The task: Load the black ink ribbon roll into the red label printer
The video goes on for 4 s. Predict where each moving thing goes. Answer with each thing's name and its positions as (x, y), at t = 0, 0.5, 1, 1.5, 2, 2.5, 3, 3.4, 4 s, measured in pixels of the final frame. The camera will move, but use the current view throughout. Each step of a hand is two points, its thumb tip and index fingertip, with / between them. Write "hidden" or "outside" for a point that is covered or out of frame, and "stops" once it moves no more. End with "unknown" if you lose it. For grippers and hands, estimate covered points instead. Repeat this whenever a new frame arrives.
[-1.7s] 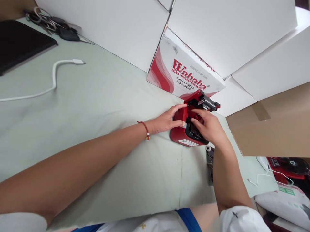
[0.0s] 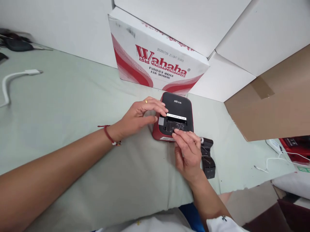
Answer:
black ink ribbon roll with white core: (206, 146) (206, 146) (206, 146) (206, 146) (206, 146) (205, 145) (199, 140) (175, 118) (169, 118)
black ink ribbon roll with white core: (175, 127) (175, 128) (173, 117) (174, 115) (185, 149) (182, 153) stops
red and black label printer lid: (177, 108) (181, 91) stops
left hand: (162, 119)/(166, 119) (164, 121)/(159, 91) (163, 121)/(164, 98) (162, 121)/(164, 100) stops
right hand: (179, 145)/(171, 134) (178, 145)/(170, 134) (188, 129)/(181, 124) (179, 117)/(177, 112) (195, 142)/(195, 139) (207, 142)/(202, 137) (202, 141)/(196, 133) (178, 114)/(176, 110) (175, 112)/(170, 110)

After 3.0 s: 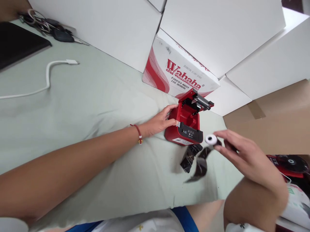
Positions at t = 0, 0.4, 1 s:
black ink ribbon roll with white core: (213, 144) (188, 122) (187, 122)
right hand: (216, 145)/(209, 139) (191, 120)/(188, 116) (191, 118)/(186, 115)

